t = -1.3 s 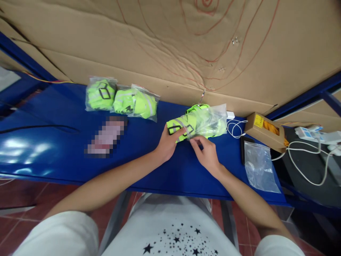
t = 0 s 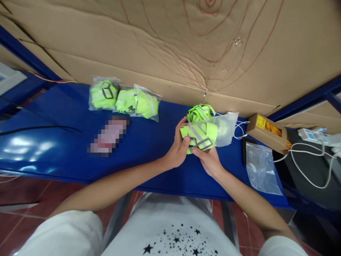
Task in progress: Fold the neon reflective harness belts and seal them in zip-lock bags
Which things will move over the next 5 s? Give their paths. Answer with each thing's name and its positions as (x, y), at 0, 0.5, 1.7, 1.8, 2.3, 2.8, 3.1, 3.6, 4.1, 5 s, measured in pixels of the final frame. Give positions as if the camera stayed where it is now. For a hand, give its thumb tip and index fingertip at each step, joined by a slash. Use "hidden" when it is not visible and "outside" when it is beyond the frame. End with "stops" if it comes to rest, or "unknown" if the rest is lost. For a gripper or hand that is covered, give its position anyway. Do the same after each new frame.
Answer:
neon reflective harness belt: (199, 136) (204, 132) (201, 131) (202, 131) (205, 131) (193, 155) (192, 157) stops
clear zip-lock bag: (214, 132) (212, 127) (203, 126) (204, 127) (204, 129) (192, 151) stops
left hand: (189, 137)/(189, 124) (199, 140)/(198, 129) (196, 139)/(187, 134) (196, 140)/(186, 135) (196, 158)/(189, 126) (195, 137)/(193, 138) (195, 138)/(198, 134) (190, 126)/(198, 132) (187, 124)/(197, 129) (192, 133)/(197, 131)
right hand: (192, 149)/(193, 135) (200, 140)/(199, 132) (197, 141)/(195, 138) (197, 141)/(195, 139) (204, 144)/(198, 148) (207, 138)/(210, 128) (203, 138)/(207, 128) (211, 129)/(207, 132) (208, 132)/(208, 135) (206, 134)/(208, 136)

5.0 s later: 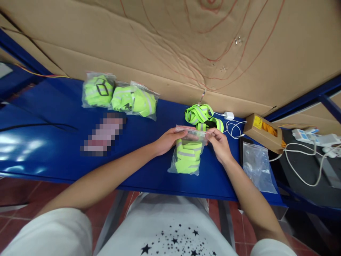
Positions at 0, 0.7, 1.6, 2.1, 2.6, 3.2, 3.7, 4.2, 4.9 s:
neon reflective harness belt: (189, 156) (190, 164) (191, 168) (192, 170) (192, 171) (194, 173) (195, 150) (163, 104) (161, 102)
clear zip-lock bag: (188, 151) (189, 158) (190, 164) (191, 167) (191, 168) (192, 171) (195, 148) (161, 99) (161, 99)
neon reflective harness belt: (204, 117) (204, 117) (204, 117) (204, 117) (204, 117) (204, 117) (204, 117) (204, 117) (195, 125)
left hand: (190, 132)/(195, 130) (194, 140)/(200, 138) (194, 138)/(192, 142) (195, 142)/(193, 145) (196, 144)/(196, 145) (197, 144)/(194, 147) (198, 159)/(195, 125) (171, 105)/(169, 86) (183, 119)/(182, 113)
right hand: (205, 133)/(206, 135) (200, 140)/(201, 141) (198, 144)/(201, 147) (198, 146)/(200, 148) (195, 146)/(196, 148) (196, 145)/(197, 150) (212, 133)/(209, 140) (200, 141)/(196, 142) (207, 135)/(205, 132)

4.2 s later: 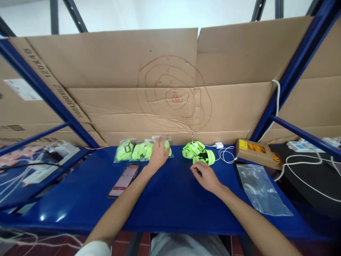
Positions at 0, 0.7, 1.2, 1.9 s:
neon reflective harness belt: (198, 153) (191, 158) (192, 169) (195, 193)
left hand: (169, 147)/(167, 136) (180, 155)/(180, 151) (186, 180)/(190, 179) (189, 180)/(191, 170)
right hand: (193, 169)/(191, 170) (201, 164)/(201, 162) (206, 160)/(205, 154) (197, 162)/(196, 162)

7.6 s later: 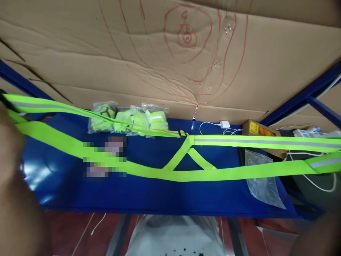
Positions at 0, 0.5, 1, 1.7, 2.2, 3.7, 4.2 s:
neon reflective harness belt: hidden (193, 157) (190, 161) (192, 153) (191, 147) (189, 145) (194, 142)

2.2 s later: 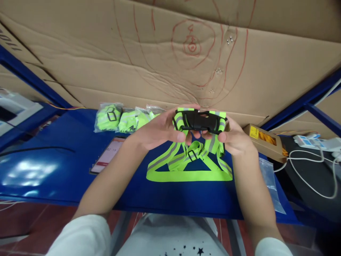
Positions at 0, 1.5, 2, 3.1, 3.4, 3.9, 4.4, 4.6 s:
neon reflective harness belt: (194, 146) (192, 145) (196, 142) (189, 148) (192, 145) (195, 140) (190, 132) (191, 132)
left hand: (188, 140)/(202, 110) (202, 133)/(199, 118) (208, 145)/(215, 134) (199, 136)/(209, 130) (199, 138)/(203, 127) (203, 145)/(214, 142) (198, 132)/(208, 126) (197, 134)/(209, 128)
right hand: (220, 138)/(202, 117) (197, 140)/(193, 112) (206, 123)/(211, 110) (211, 147)/(198, 121) (201, 135)/(201, 114) (210, 127)/(209, 112) (210, 134)/(204, 105) (198, 133)/(202, 111)

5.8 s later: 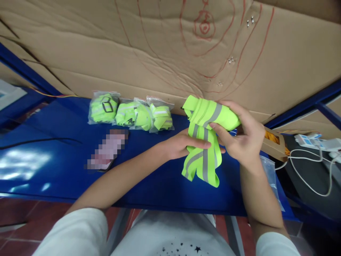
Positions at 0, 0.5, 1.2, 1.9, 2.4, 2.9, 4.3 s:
neon reflective harness belt: (208, 133) (201, 136) (203, 137) (203, 126) (189, 111) (213, 128) (180, 151)
clear zip-lock bag: (271, 178) (271, 178) (271, 178) (271, 178) (271, 178) (271, 178) (223, 144)
left hand: (212, 145)/(221, 136) (206, 146)/(211, 133) (211, 150)/(217, 138) (211, 132)/(213, 126) (199, 112)/(199, 109) (213, 148)/(214, 122) (181, 150)/(185, 147)
right hand: (216, 125)/(218, 103) (216, 135)/(201, 125) (207, 135)/(206, 113) (209, 126)/(212, 108) (202, 131)/(192, 127) (213, 148)/(208, 108) (226, 166)/(215, 161)

